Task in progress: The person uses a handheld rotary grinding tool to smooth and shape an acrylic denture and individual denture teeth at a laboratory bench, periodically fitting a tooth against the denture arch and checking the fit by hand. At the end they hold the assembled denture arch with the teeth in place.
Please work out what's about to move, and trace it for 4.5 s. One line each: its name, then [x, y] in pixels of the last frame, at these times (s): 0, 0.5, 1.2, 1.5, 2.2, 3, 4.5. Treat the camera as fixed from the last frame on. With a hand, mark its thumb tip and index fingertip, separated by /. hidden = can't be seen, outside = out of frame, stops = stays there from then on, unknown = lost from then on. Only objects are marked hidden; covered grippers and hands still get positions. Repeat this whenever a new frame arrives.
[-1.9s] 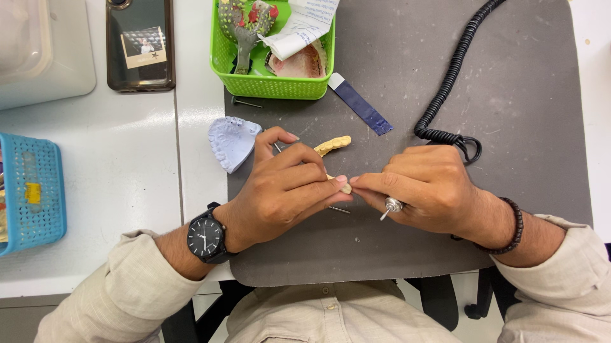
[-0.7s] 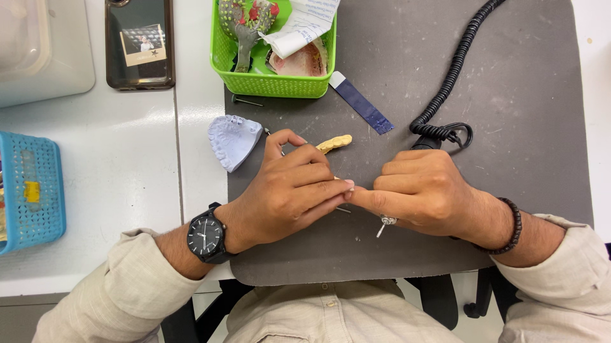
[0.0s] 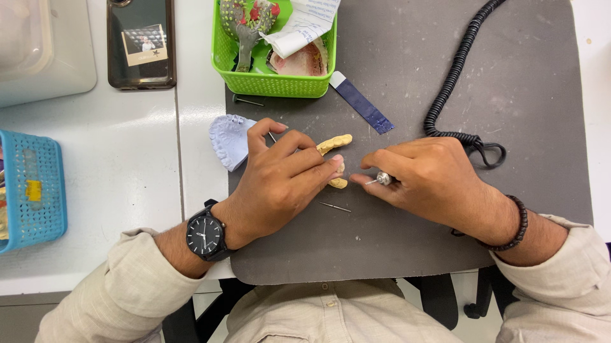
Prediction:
black rotary grinding handpiece: [415, 167] [420, 169] [425, 161] [426, 159] [426, 153] [468, 150] [468, 150]
yellow dental arch model: [323, 152] [323, 152] [327, 145] [329, 145] [331, 151] [327, 142] [344, 154]
small white denture teeth piece: [340, 167] [332, 162] [329, 168] [328, 167] [328, 166] [328, 163] [350, 157]
left hand: [332, 177]/[340, 163] [319, 169]/[335, 153] [333, 184]/[325, 170] [331, 187]/[329, 168] [331, 185]/[332, 174] [324, 181]/[328, 159] [329, 176]/[349, 146]
right hand: [360, 181]/[373, 169] [360, 185]/[376, 172] [364, 179]/[378, 165] [364, 180]/[377, 166] [381, 166]/[381, 144] [349, 181]/[338, 168] [357, 177]/[363, 147]

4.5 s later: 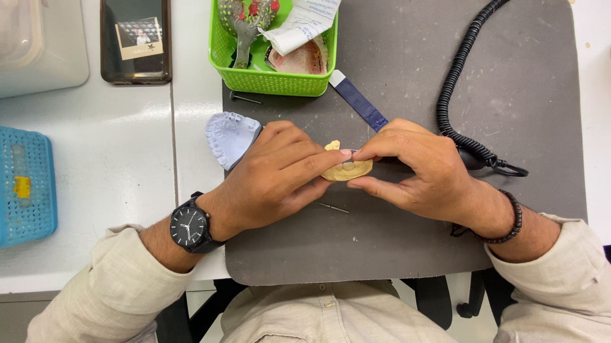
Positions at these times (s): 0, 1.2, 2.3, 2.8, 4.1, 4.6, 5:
yellow dental arch model: [342, 167] [339, 160] [333, 164] [326, 180] [359, 169] [358, 181] [356, 181]
small white denture teeth piece: [347, 165] [350, 171] [335, 175] hidden [332, 173] [334, 171] [337, 170]
left hand: [326, 182]/[347, 154] [333, 194]/[342, 146] [337, 184]/[337, 145] [333, 206]/[354, 131] [319, 192]/[351, 145] [333, 174]/[351, 160] [333, 167]/[352, 161]
right hand: [354, 185]/[361, 154] [353, 183]/[363, 159] [352, 184]/[361, 161] [365, 193]/[364, 151] [360, 178]/[370, 158] [361, 192]/[362, 175] [352, 192]/[362, 171]

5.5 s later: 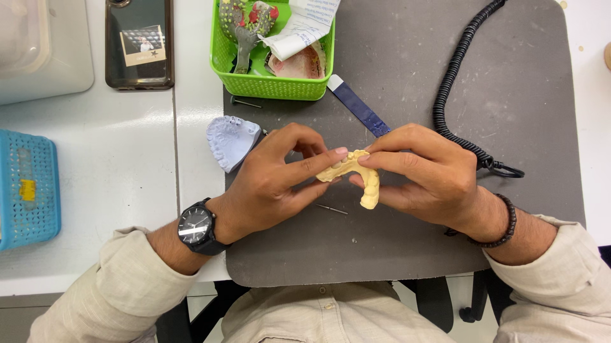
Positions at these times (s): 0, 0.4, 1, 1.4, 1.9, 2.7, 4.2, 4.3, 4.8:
small white denture teeth piece: [335, 164] [336, 155] [340, 151] [336, 155] [336, 152] hidden [333, 153] stops
left hand: [330, 184]/[348, 149] [336, 182]/[341, 139] [340, 178]/[338, 147] [337, 179]/[339, 145] [336, 178]/[335, 147] [335, 179]/[345, 142] [335, 178]/[336, 143] [335, 179]/[341, 145] [337, 177]/[347, 141]

